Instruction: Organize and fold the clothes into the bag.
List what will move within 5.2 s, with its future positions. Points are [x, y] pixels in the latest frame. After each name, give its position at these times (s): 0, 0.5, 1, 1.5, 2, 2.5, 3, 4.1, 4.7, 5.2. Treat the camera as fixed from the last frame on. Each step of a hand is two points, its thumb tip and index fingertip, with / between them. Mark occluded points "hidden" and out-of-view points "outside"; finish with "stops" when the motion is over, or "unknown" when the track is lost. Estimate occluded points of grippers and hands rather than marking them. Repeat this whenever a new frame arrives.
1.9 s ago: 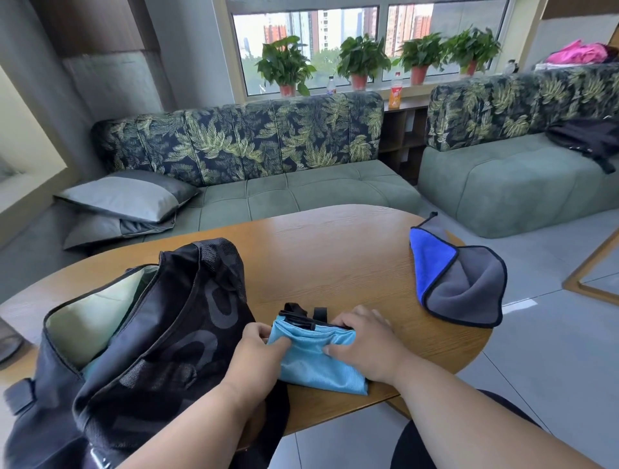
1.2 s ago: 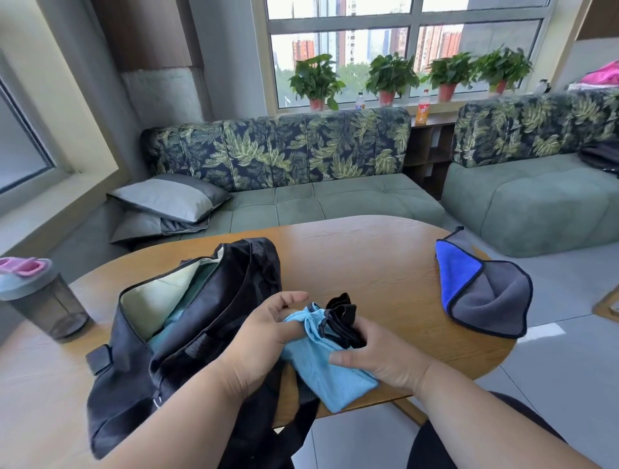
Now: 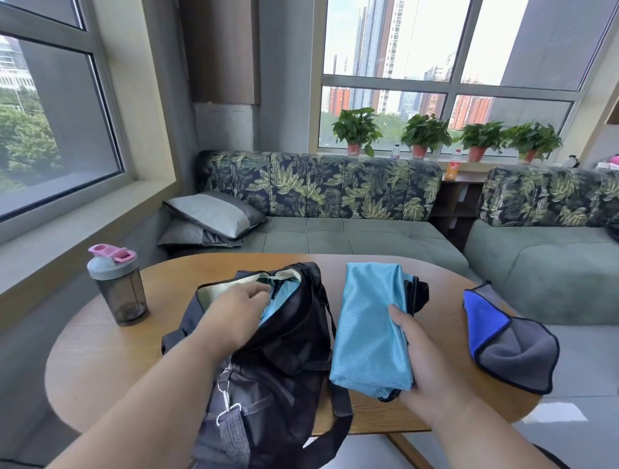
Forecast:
light blue and black folded garment: [372, 329] [227, 292] [190, 304] [200, 291] [205, 290] [186, 293] [199, 295] [421, 284] stops
black duffel bag: [266, 363] [260, 382] [260, 369] [259, 351] [259, 349] [260, 353] [262, 353] [276, 354] [332, 344] [353, 356]
left hand: [264, 294]/[274, 289] [227, 292]/[218, 281] [214, 271]/[210, 274] [210, 272]/[208, 277] [206, 271]/[203, 278] [201, 273]/[199, 279] [200, 273]/[198, 280] [208, 339]/[172, 309] [272, 281]/[269, 266] [344, 312]/[343, 328]
right hand: [386, 308]/[366, 308] [271, 279]/[255, 290] [244, 307]/[238, 315] [250, 287]/[242, 294] [255, 272]/[253, 279] [242, 294]/[234, 290] [241, 304]/[247, 286] [286, 264]/[293, 266] [412, 279]/[412, 290] [436, 315]/[427, 325]

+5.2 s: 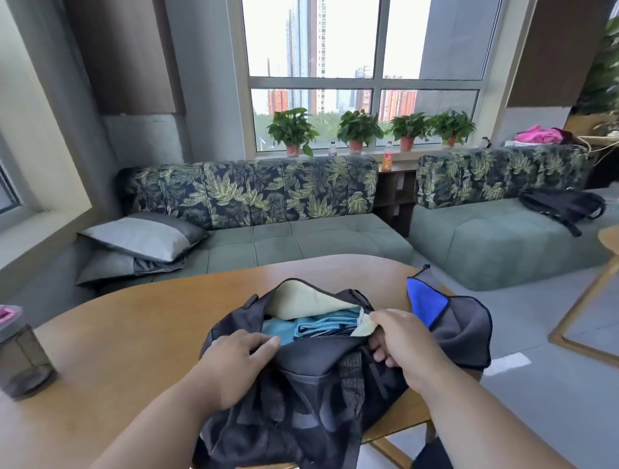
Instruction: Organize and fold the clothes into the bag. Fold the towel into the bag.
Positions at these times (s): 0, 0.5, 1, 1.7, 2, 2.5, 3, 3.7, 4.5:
black duffel bag: [305, 372] [305, 374] [274, 360] [278, 360] [270, 370] [277, 372] [273, 395] stops
blue and gray towel: [450, 319] [450, 319] [450, 319] [450, 319] [450, 319] [450, 315] [427, 314] [340, 289] [249, 453]
left hand: [277, 335]/[280, 352] [252, 361]/[250, 368] [185, 330]/[182, 344] [236, 323]/[241, 307] [274, 370]/[263, 379] [262, 335]/[263, 348] [269, 334]/[271, 345] [274, 317]/[284, 314] [212, 334]/[244, 350]
right hand: [374, 317]/[367, 330] [378, 304]/[377, 310] [345, 328]/[347, 334] [358, 322]/[358, 321] [337, 364]/[348, 338] [411, 344]/[442, 331] [407, 332]/[413, 350] [372, 182]/[349, 175] [360, 192]/[331, 182]

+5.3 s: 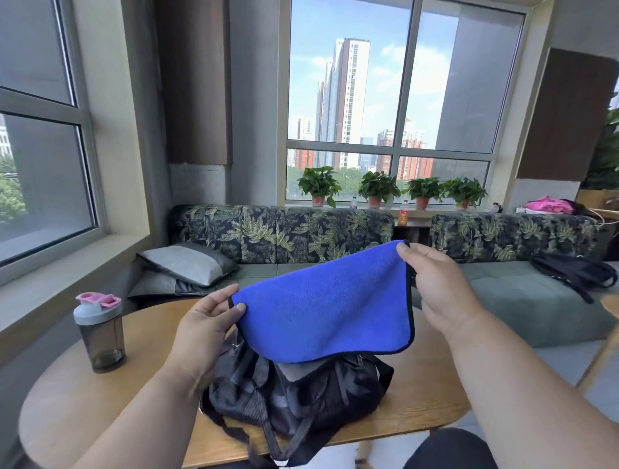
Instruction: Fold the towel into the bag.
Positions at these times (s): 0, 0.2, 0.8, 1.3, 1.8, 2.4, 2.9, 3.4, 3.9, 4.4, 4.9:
blue and gray towel: [324, 308] [315, 295] [320, 308] [306, 316] [314, 319] [326, 339] [321, 364] [313, 362] [313, 353] [312, 353] [336, 359]
left hand: [243, 310]/[240, 291] [225, 273]/[227, 270] [235, 282]/[240, 274] [214, 266]/[220, 269] [240, 295]/[234, 277] [261, 304]/[260, 304] [308, 307]/[311, 304] [318, 310]/[320, 308] [305, 309]/[311, 301] [296, 298]/[309, 294] [300, 314]/[322, 326]
right hand: [397, 246]/[384, 255] [398, 246]/[388, 246] [388, 261]/[379, 262] [389, 268]/[377, 269] [390, 275]/[379, 280] [375, 289]/[370, 278] [319, 324]/[316, 313] [333, 322]/[317, 318] [338, 319]/[326, 299] [339, 319]/[329, 308] [345, 313]/[341, 315]

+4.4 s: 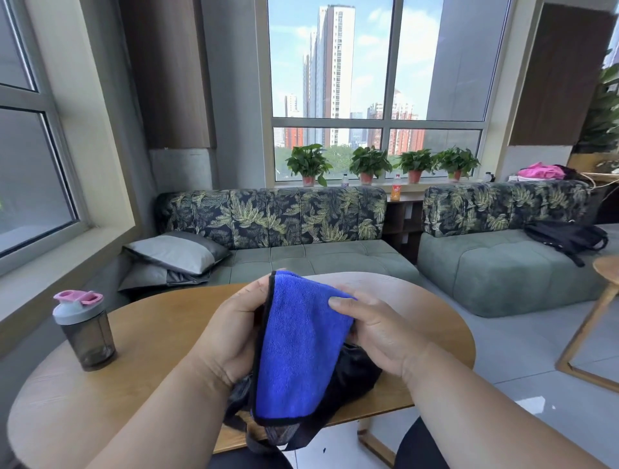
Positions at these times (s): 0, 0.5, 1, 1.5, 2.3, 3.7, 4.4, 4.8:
black duffel bag: [334, 387] [334, 387] [334, 387] [334, 387] [334, 387] [303, 319] [330, 317] [331, 318]
blue and gray towel: [298, 343] [325, 348] [309, 340] [307, 328] [301, 335] [285, 299] [297, 303] [279, 315]
left hand: [281, 284]/[295, 278] [288, 300]/[312, 310] [276, 314]/[275, 301] [288, 321]/[283, 299] [274, 331]/[273, 314] [270, 302]/[272, 305] [291, 308]/[285, 320] [257, 316]/[257, 327]
right hand: [328, 303]/[318, 291] [336, 295]/[332, 298] [331, 323]/[320, 315] [320, 324]/[318, 292] [325, 324]/[331, 326] [324, 303]/[324, 317] [327, 317]/[330, 288] [329, 311]/[335, 285]

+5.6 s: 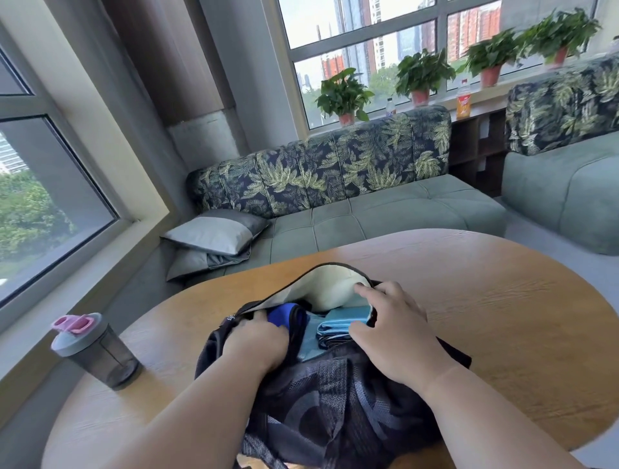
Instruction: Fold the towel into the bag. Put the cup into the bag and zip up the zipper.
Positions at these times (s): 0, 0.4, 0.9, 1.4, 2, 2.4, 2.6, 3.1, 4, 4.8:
black duffel bag: [334, 387] [323, 391] [288, 405] [276, 396] [269, 396] [269, 396] [269, 396] [328, 391] [333, 393] [335, 387]
blue and gray towel: [286, 322] [282, 327] [268, 334] stops
shaker cup with gray and pink lid: [95, 350] [95, 350] [95, 350] [100, 351] [123, 350] [154, 326] [158, 289] [288, 280] [355, 307] [380, 319]
left hand: [280, 323]/[262, 313] [277, 331]/[262, 332] [182, 336]/[180, 348] [81, 349]/[73, 332] [115, 331]/[89, 318] [131, 319]/[104, 301] [131, 287]/[89, 269] [271, 273]/[234, 255] [357, 291]/[323, 273] [378, 308]/[355, 275]
right hand: [356, 319]/[352, 283] [350, 314]/[350, 288] [267, 346]/[275, 321] [171, 372]/[184, 346] [155, 374]/[166, 350] [231, 353]/[226, 334] [330, 327]/[320, 310] [419, 326]/[424, 352] [401, 355]/[426, 369] [450, 333]/[467, 334]

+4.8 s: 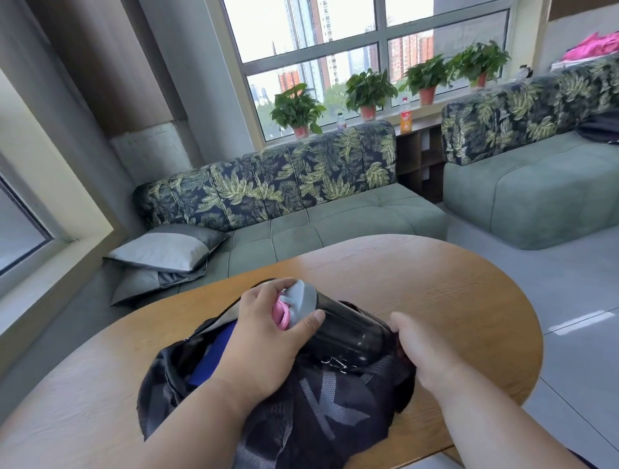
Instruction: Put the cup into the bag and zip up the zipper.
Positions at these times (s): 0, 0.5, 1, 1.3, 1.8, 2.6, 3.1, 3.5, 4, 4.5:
black duffel bag: [285, 396] [282, 398] [281, 388] [280, 395] [283, 389] [285, 394] [283, 394] [286, 391] [289, 391] [275, 387]
shaker cup with gray and pink lid: [331, 325] [335, 326] [338, 326] [333, 333] [350, 295] [344, 310] [349, 316] [337, 307] [358, 317] [362, 319]
left hand: [321, 314]/[300, 284] [331, 313]/[305, 281] [319, 304]/[285, 276] [305, 298]/[329, 345] [325, 317]/[332, 338] [327, 277]/[337, 299] [330, 288]/[350, 305] [317, 286]/[326, 304] [327, 307]/[349, 314] [316, 308]/[333, 312]
right hand: [392, 331]/[405, 331] [394, 318]/[395, 338] [365, 356]/[351, 315] [344, 371]/[351, 322] [348, 346]/[367, 312] [373, 354]/[355, 299] [386, 322]/[390, 335] [380, 306]/[379, 314] [354, 292]/[347, 296] [367, 293]/[359, 294]

